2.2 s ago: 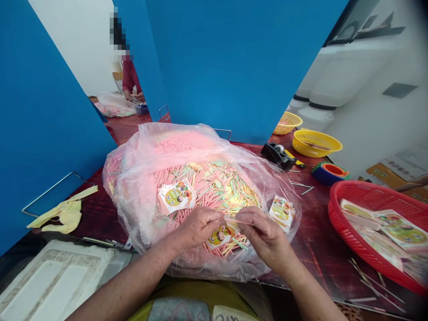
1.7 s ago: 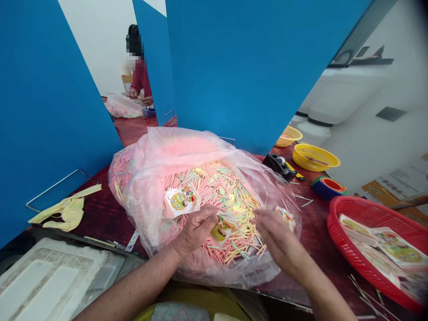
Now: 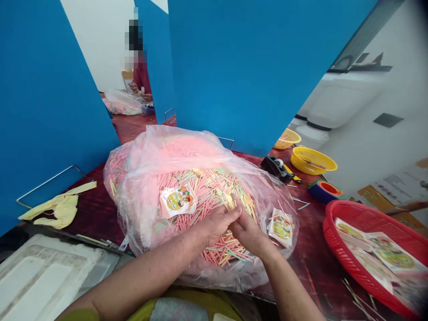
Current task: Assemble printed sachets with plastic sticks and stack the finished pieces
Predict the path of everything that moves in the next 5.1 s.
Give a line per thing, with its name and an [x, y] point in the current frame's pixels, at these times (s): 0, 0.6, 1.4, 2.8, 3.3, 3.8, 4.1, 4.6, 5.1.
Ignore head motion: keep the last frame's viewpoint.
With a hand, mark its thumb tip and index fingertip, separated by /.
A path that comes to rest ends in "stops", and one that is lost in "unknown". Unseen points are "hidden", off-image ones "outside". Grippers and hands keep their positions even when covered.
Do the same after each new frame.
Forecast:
printed sachet: [178, 201] [178, 201] [178, 201] [178, 201] [184, 200] [179, 203] [200, 211] [222, 240] [217, 236]
bunch of plastic sticks: [231, 204] [221, 204] [230, 223] [231, 227] [253, 232] [249, 235] [255, 239] [247, 223] [252, 230]
left hand: [244, 208]/[245, 216] [222, 190]/[226, 198] [235, 231]/[230, 235] [235, 245]/[238, 252] [182, 191]/[177, 188] [178, 182]/[181, 177] [209, 203]/[208, 206] [227, 227]/[221, 237] [223, 223]/[219, 232]
right hand: [228, 216]/[226, 198] [228, 211]/[222, 212] [248, 221]/[243, 214] [231, 235]/[223, 224] [256, 233]/[253, 237] [253, 234]/[251, 233] [259, 240]/[255, 241] [257, 230]/[254, 224] [260, 231]/[256, 230]

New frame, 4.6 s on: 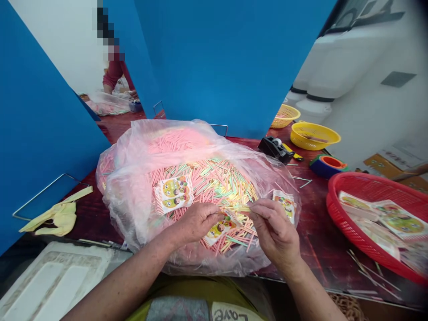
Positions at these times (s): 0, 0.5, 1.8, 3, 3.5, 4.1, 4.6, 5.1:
printed sachet: [218, 228] [213, 225] [217, 224] [208, 235] [207, 238] [202, 231] [212, 224] [283, 208]
bunch of plastic sticks: [241, 210] [249, 215] [240, 209] [221, 220] [221, 218] [217, 218] hidden hidden
left hand: [223, 216]/[217, 226] [219, 211]/[215, 221] [223, 212]/[219, 224] [218, 224]/[228, 218] [214, 223]/[227, 219] [210, 217]/[223, 209] [206, 215]/[219, 208] [234, 239]/[236, 226]
right hand: [252, 215]/[247, 210] [257, 215]/[254, 215] [253, 215]/[248, 209] [241, 227]/[220, 223] [236, 224]/[214, 216] [239, 233]/[215, 200] [233, 229]/[227, 218] [289, 204]/[287, 214]

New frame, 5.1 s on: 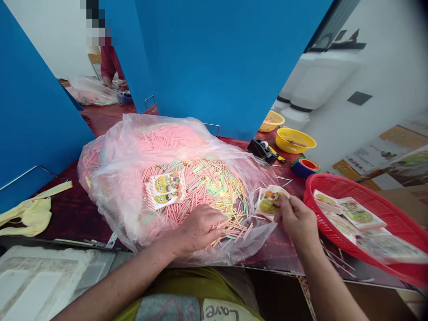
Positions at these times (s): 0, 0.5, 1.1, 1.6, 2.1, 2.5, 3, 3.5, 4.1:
printed sachet: [270, 202] [261, 195] stops
printed sachet: [166, 189] [166, 189] [166, 189] [166, 189] [166, 189] [166, 189] [168, 192] [211, 221] [206, 221]
bunch of plastic sticks: hidden hidden [226, 189] [201, 173] [203, 193] [212, 217] [241, 205] [248, 214] [219, 209]
left hand: [225, 233]/[227, 221] [217, 227]/[216, 226] [230, 197]/[227, 197] [207, 168]/[212, 175] [214, 197]/[213, 205] [202, 216]/[205, 206] [171, 175]/[170, 178] [220, 213]/[213, 216] [213, 213]/[210, 219]
right hand: [275, 200]/[272, 209] [235, 197]/[231, 196] [233, 192]/[235, 198] [224, 196]/[220, 194] [211, 202]/[209, 195] [225, 214]/[219, 216] [250, 205]/[247, 206] [252, 216]/[246, 214] [230, 216]/[220, 212]

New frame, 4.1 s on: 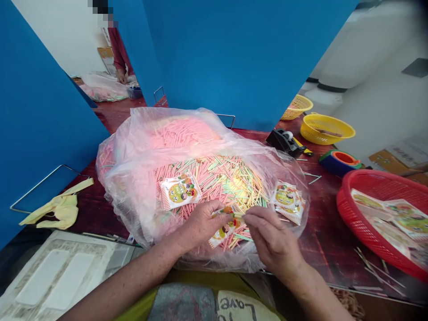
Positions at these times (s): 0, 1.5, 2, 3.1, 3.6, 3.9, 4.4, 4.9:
printed sachet: [225, 226] [288, 210] [289, 205] stops
printed sachet: [181, 191] [181, 191] [181, 191] [181, 191] [181, 191] [181, 191] [189, 193] [179, 192]
bunch of plastic sticks: hidden hidden hidden [213, 187] [224, 205] [235, 212] [256, 224] [241, 227]
left hand: [231, 217]/[228, 222] [241, 243]/[238, 242] [242, 239]/[238, 240] [212, 169]/[218, 177] [225, 184]/[227, 193] [246, 234]/[240, 238] [205, 201]/[202, 187] [223, 221]/[220, 216]
right hand: [253, 224]/[242, 219] [293, 198]/[289, 192] [261, 172]/[260, 175] [239, 186]/[235, 181] [235, 211]/[225, 213] [236, 221]/[228, 218] [263, 222]/[258, 221] [257, 228]/[248, 226]

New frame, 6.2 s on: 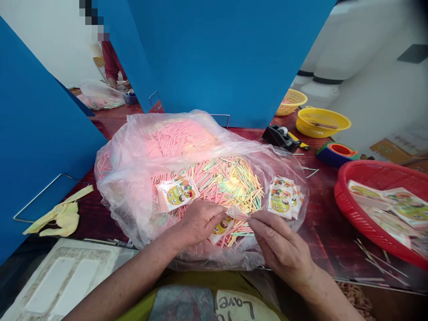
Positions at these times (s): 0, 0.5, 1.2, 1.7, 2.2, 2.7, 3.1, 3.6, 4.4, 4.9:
printed sachet: [223, 226] [224, 238] [220, 226] [213, 223] [222, 219] [224, 231] [278, 203] [287, 205] stops
single plastic stick: hidden hidden hidden [261, 189] [252, 199] hidden hidden hidden hidden hidden
bunch of plastic sticks: hidden hidden hidden hidden hidden hidden hidden [253, 170] [232, 193] [246, 224]
left hand: [229, 217]/[225, 222] [228, 229]/[234, 227] [225, 222]/[232, 216] [215, 218]/[224, 210] [221, 216]/[231, 204] [233, 231]/[229, 198] [238, 243]/[247, 240] [232, 223]/[238, 221] [240, 199]/[237, 213] [192, 204]/[191, 203]
right hand: [259, 227]/[246, 221] [261, 225]/[248, 219] [262, 230]/[244, 222] [246, 193]/[240, 192] [262, 199]/[260, 195] [253, 230]/[242, 212] [274, 183]/[272, 184] [256, 174]/[258, 176] [248, 195]/[245, 181] [253, 225]/[247, 225]

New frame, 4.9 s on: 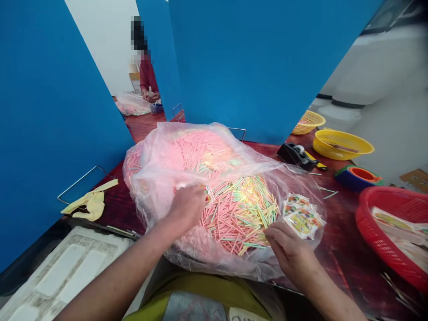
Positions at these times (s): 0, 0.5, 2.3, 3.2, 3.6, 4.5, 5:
printed sachet: [194, 192] [195, 196] [197, 197] [242, 244] [244, 240] [290, 243] [307, 219]
printed sachet: hidden hidden hidden hidden [237, 248] [246, 245] [249, 242]
bunch of plastic sticks: [261, 232] [253, 231] [277, 232] [271, 238] [277, 237] hidden hidden
left hand: [209, 206]/[207, 205] [259, 230]/[256, 239] [194, 185]/[191, 193] [241, 231]/[240, 237] [248, 228]/[242, 231] [254, 241]/[259, 233] [243, 249]/[238, 247]
right hand: [268, 233]/[262, 233] [260, 228]/[257, 230] [288, 236]/[283, 232] [280, 243]/[273, 238] [288, 244]/[283, 237] [309, 241]/[305, 219] [265, 196]/[267, 194]

